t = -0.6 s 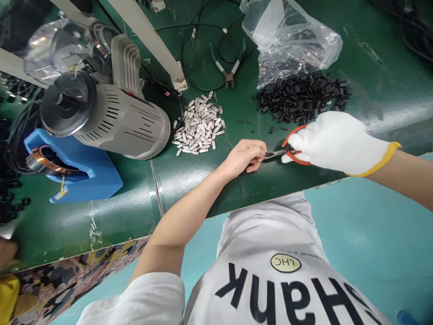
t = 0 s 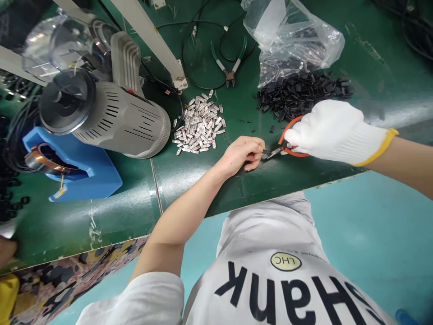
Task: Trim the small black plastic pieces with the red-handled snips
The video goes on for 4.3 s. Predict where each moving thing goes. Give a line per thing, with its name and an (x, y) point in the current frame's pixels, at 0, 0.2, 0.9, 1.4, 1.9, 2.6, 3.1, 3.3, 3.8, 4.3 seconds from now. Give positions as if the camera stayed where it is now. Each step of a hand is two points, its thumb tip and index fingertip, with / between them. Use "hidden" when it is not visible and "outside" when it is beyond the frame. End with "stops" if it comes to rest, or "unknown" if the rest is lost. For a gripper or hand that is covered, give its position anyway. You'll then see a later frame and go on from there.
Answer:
red-handled snips: (284, 147) (286, 147) (290, 141) (313, 123) (374, 95) (385, 86) (385, 85) (384, 87) (384, 86) (430, 73)
small silver metal insert: hidden hidden (265, 139) (220, 109) (228, 100) stops
small black plastic piece: (265, 153) (266, 154) (269, 154) (274, 148) (274, 149) hidden hidden hidden hidden hidden
left hand: (264, 151)/(255, 158) (264, 151)/(256, 157) (262, 140)/(254, 149) (228, 110)/(224, 124) (282, 150)/(251, 113) (277, 86)/(273, 71) (274, 113)/(279, 99) (266, 133)/(261, 119) (286, 123)/(285, 126) (291, 99)/(284, 87)
right hand: (307, 131)/(310, 141) (305, 130)/(310, 139) (297, 137)/(312, 136) (298, 134)/(319, 128) (360, 95)/(351, 94) (366, 84)/(357, 89) (363, 85)/(357, 89) (363, 85)/(356, 89) (362, 85)/(355, 91) (411, 65)/(389, 76)

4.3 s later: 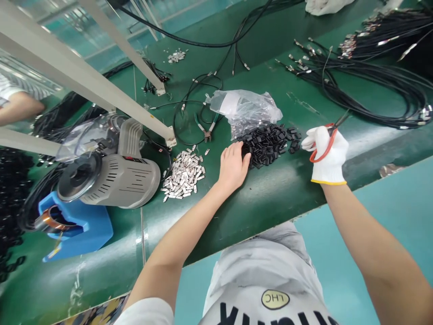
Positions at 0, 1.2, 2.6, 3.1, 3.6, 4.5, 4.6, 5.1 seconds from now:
red-handled snips: (332, 133) (325, 133) (318, 136) (248, 177) (242, 182) (246, 185) (246, 185) (249, 183)
small black plastic piece: hidden hidden (247, 172) (232, 189) (228, 187) (225, 187) (225, 187) (227, 182)
right hand: (317, 128)/(310, 133) (311, 130)/(307, 135) (304, 134)/(303, 136) (241, 187)/(243, 180) (235, 187)/(237, 182) (244, 196)/(259, 183) stops

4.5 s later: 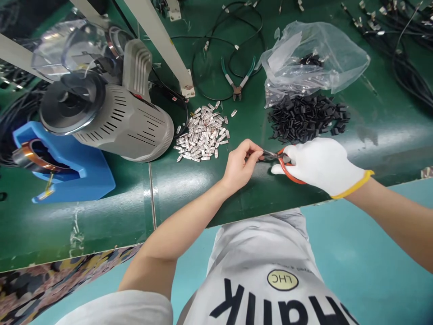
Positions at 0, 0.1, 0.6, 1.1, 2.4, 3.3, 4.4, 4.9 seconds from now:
left hand: (263, 151)/(261, 155) (263, 151)/(261, 155) (266, 152)/(264, 153) (271, 155)/(270, 158) stops
right hand: (278, 170)/(295, 159) (278, 170)/(294, 159) (278, 169)/(292, 159) (272, 171)/(291, 161) (269, 170)/(289, 165) (269, 167)/(286, 161) (268, 170)/(289, 163) (269, 168)/(290, 163)

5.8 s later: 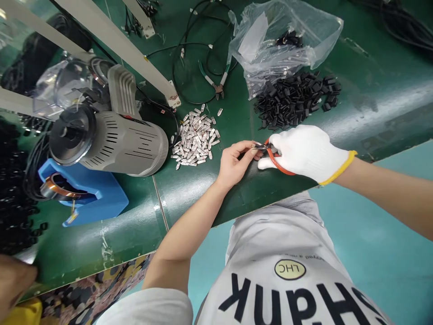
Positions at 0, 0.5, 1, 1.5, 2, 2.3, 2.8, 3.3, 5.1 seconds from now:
red-handled snips: (269, 149) (268, 150) (269, 150) (270, 150) (269, 150) (270, 151) (271, 152) (270, 151) (386, 73)
left hand: (259, 150)/(261, 148) (259, 150)/(260, 150) (260, 152)/(260, 152) (260, 150)/(258, 151) (262, 151)/(261, 151) (263, 152)/(263, 153) (265, 154)/(266, 153) (265, 153)/(265, 152) (208, 108)/(214, 102)
right hand: (259, 162)/(283, 150) (259, 159)/(284, 150) (261, 164)/(284, 148) (262, 160)/(288, 152) (258, 161)/(281, 148) (257, 161)/(284, 150) (261, 164)/(282, 150) (262, 161)/(281, 151) (369, 84)/(391, 73)

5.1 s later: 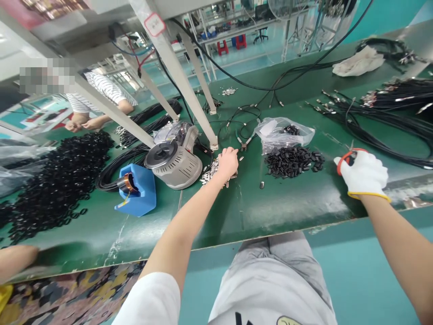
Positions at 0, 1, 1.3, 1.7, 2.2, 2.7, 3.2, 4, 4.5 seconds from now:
red-handled snips: (350, 155) (347, 156) (348, 154) (346, 155) (351, 153) (346, 155) (361, 158) (268, 198) (268, 195)
small black plastic piece: (262, 185) (262, 185) (262, 185) (262, 185) (263, 185) hidden hidden (260, 195) (261, 192)
left hand: (235, 155)/(239, 152) (245, 152)/(243, 155) (254, 160)/(252, 158) (246, 159)/(249, 157) (262, 184)/(269, 182) (267, 182)/(271, 182) (266, 180)/(266, 179) (260, 192)/(267, 192) (261, 189)/(266, 187)
right hand: (339, 159)/(355, 156) (339, 158)/(354, 156) (339, 158)/(352, 156) (338, 159)/(350, 157) (340, 157)/(352, 154) (340, 158)/(352, 155) (356, 150)/(353, 150) (264, 202)/(262, 207) (262, 201)/(269, 199)

